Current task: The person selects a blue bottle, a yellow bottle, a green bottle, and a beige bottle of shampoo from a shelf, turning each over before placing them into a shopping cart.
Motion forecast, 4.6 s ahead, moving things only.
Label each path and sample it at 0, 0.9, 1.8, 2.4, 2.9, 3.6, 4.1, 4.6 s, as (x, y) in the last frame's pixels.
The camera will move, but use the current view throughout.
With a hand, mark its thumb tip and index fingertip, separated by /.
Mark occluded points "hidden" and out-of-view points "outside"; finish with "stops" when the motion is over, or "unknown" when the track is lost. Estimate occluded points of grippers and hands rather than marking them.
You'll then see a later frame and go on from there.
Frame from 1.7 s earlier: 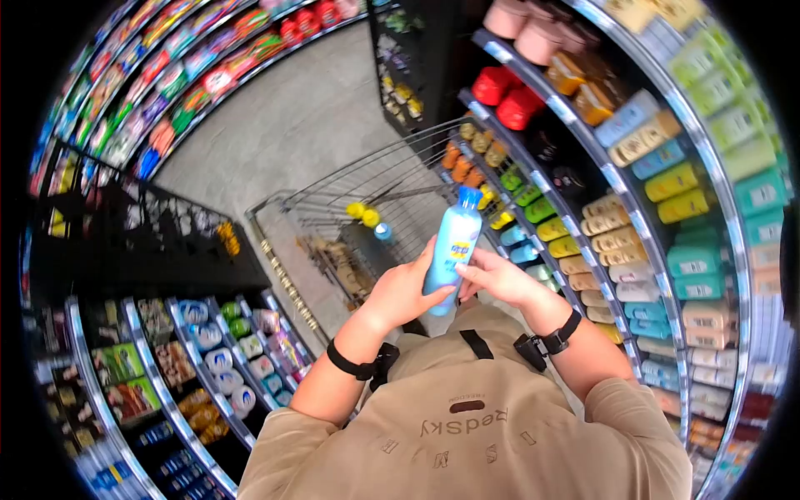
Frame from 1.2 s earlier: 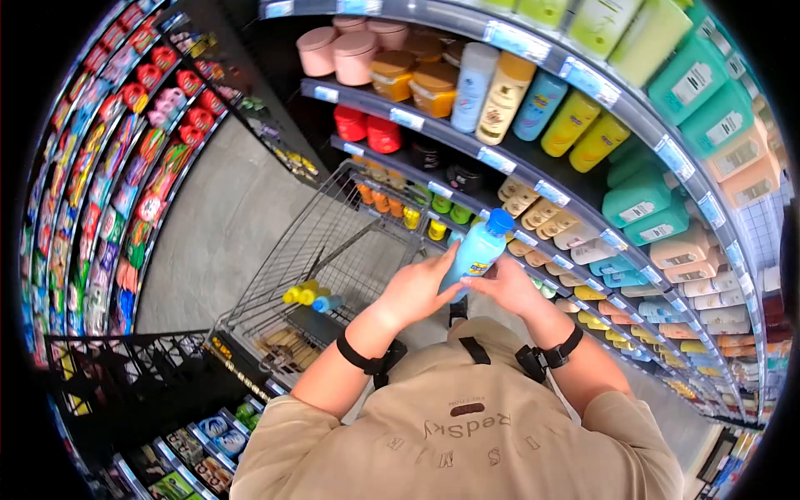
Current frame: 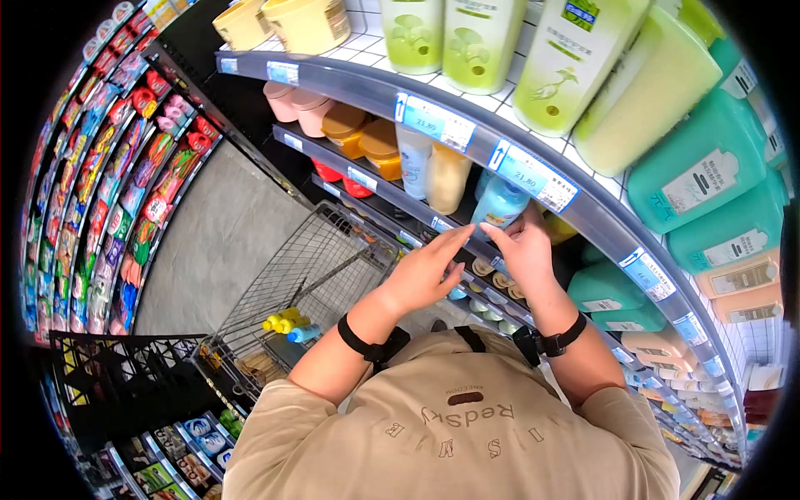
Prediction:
blue shampoo bottle: (499, 206) (482, 196) stops
blue shampoo bottle: (304, 334) (304, 334) (304, 334) (302, 335) (309, 335) (273, 387) (318, 403) (414, 341)
left hand: (457, 265)/(469, 219) (268, 390)/(259, 369) (276, 390)/(273, 380) (298, 335)/(297, 339) (297, 339)/(301, 339) (262, 409)/(251, 383) (311, 419)/(307, 400) (389, 362)/(395, 326)
right hand: (482, 225)/(510, 200) (467, 223)/(500, 211) (303, 365)/(305, 356) (314, 339)/(317, 331) (317, 341)/(313, 324) (272, 400)/(268, 379) (310, 423)/(310, 401) (401, 363)/(417, 329)

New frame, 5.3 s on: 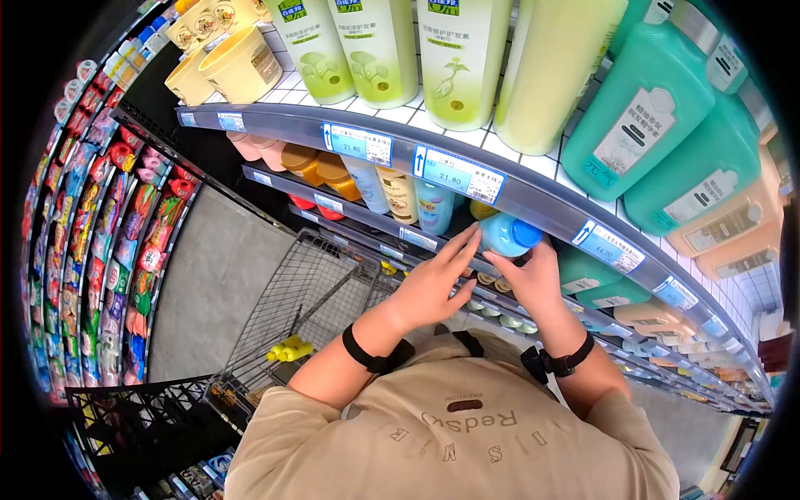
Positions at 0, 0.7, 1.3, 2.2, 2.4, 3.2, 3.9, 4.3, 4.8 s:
blue shampoo bottle: (506, 235) (471, 215) stops
yellow shampoo bottle: (295, 354) (295, 354) (295, 354) (295, 354) (295, 354) (293, 351) (299, 370) (280, 401) (287, 417)
left hand: (468, 283)/(479, 226) (416, 303)/(426, 263) (297, 377)/(288, 349) (270, 443)/(264, 432) (268, 431)/(264, 420) (289, 349)/(288, 356) (284, 375)/(284, 366) (275, 418)/(262, 397) (294, 439)/(281, 408)
right hand: (486, 253)/(505, 227) (457, 227)/(478, 200) (452, 254)/(489, 229) (296, 398)/(295, 388) (286, 381)/(287, 373) (297, 359)/(296, 345) (309, 373)/(301, 362) (281, 409)/(284, 398) (289, 419)/(294, 410)

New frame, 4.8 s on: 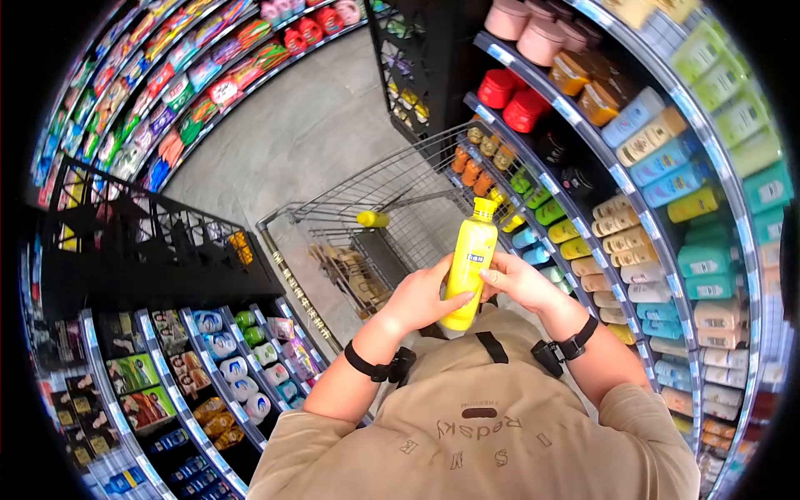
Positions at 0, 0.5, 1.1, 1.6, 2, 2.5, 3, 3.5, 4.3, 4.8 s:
yellow shampoo bottle: (469, 265) (605, 258) (702, 243) (688, 218) (685, 209) stops
left hand: (472, 295)/(461, 252) (588, 279)/(594, 237) (675, 249)/(698, 220) (671, 234)/(688, 204) (655, 232)/(674, 213) (563, 219)/(572, 191) (387, 277)/(384, 250) (355, 301)/(349, 281) (370, 219)/(354, 215) (376, 214)/(364, 209)
right hand: (479, 266)/(469, 263) (597, 269)/(596, 255) (689, 249)/(705, 231) (679, 221)/(683, 216) (674, 213)/(679, 209) (671, 215)/(684, 214) (557, 228)/(560, 209) (458, 253)/(451, 243) (396, 219)/(394, 216) (407, 228)/(405, 225)

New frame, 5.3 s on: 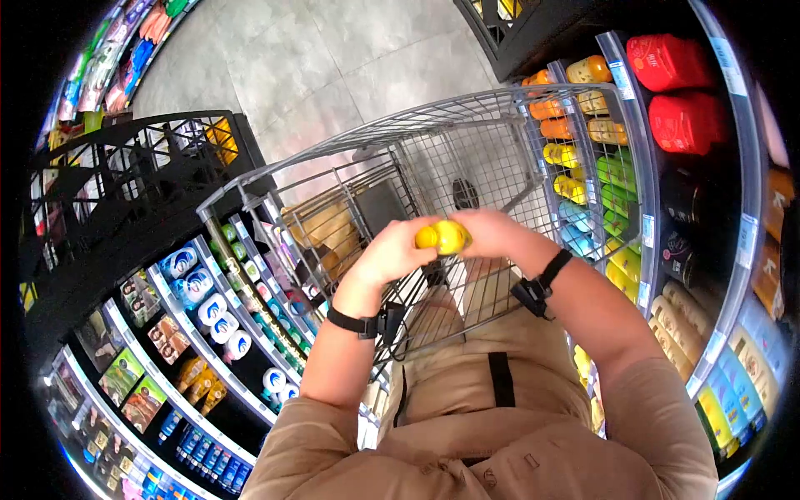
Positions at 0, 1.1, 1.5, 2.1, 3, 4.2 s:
yellow shampoo bottle: (444, 236) (497, 434) (586, 442) (679, 443) (702, 419) (703, 434)
left hand: (434, 245)/(442, 215) (463, 471)/(482, 438) (554, 473)/(589, 453) (661, 462)/(691, 457) (683, 454)/(707, 449) (698, 451)/(722, 447)
right hand: (463, 250)/(452, 216) (479, 473)/(483, 440) (561, 468)/(587, 441) (672, 454)/(689, 447) (695, 431)/(705, 424) (680, 448)/(700, 429)

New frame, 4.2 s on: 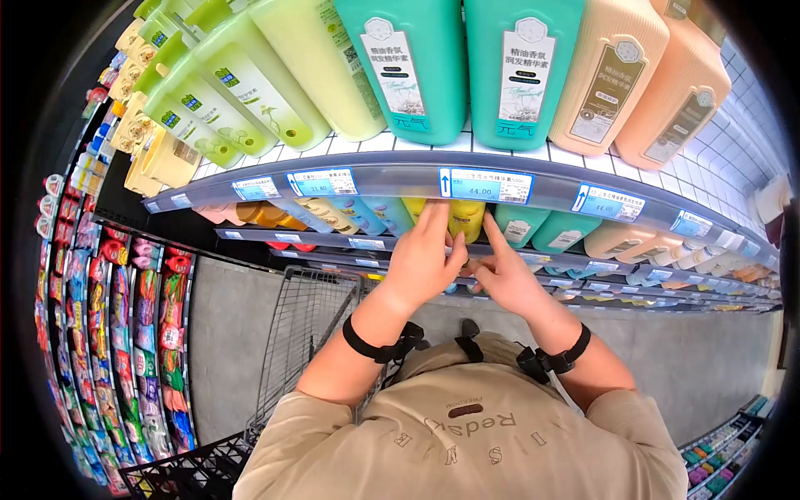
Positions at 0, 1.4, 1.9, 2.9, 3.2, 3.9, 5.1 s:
wire shopping cart: (304, 340) (313, 376) (320, 392) (369, 385) stops
left hand: (458, 237)/(445, 183) (360, 421)/(354, 410) (372, 435)/(372, 424) (423, 438)/(418, 428) (430, 429)/(423, 427) (434, 446)/(434, 440) (497, 328)/(501, 296)
right hand: (475, 266)/(487, 215) (498, 335)/(495, 298) (515, 425)/(514, 400) (612, 415)/(611, 395) (613, 411)/(611, 392) (612, 403)/(610, 385) (597, 347)/(589, 318)

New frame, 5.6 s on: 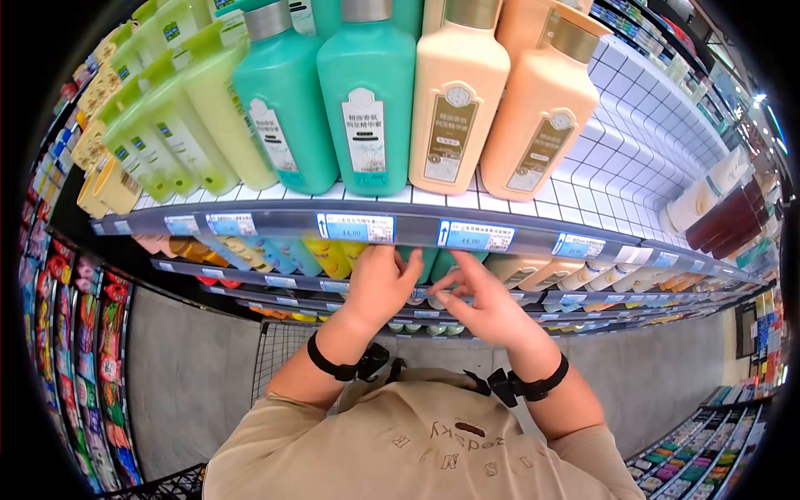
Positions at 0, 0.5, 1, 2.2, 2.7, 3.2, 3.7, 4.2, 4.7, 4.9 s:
teal green pump bottle: (416, 262) (419, 268) (446, 313) outside outside (335, 495) (330, 452) (343, 439) (345, 447) (341, 460)
left hand: (417, 252)/(406, 239) (411, 273)/(406, 242) (452, 329)/(451, 295) outside outside outside (334, 458)/(321, 459) (358, 452)/(339, 446) (355, 458)/(342, 454) (344, 470)/(333, 465)
right hand: (440, 294)/(442, 238) (458, 307)/(445, 254) (480, 330)/(459, 276) (444, 493)/(410, 484) (361, 494)/(366, 498) (327, 456)/(334, 463) (338, 449)/(338, 443) (351, 446)/(354, 438) (342, 445)/(347, 435) (335, 440)/(336, 431)

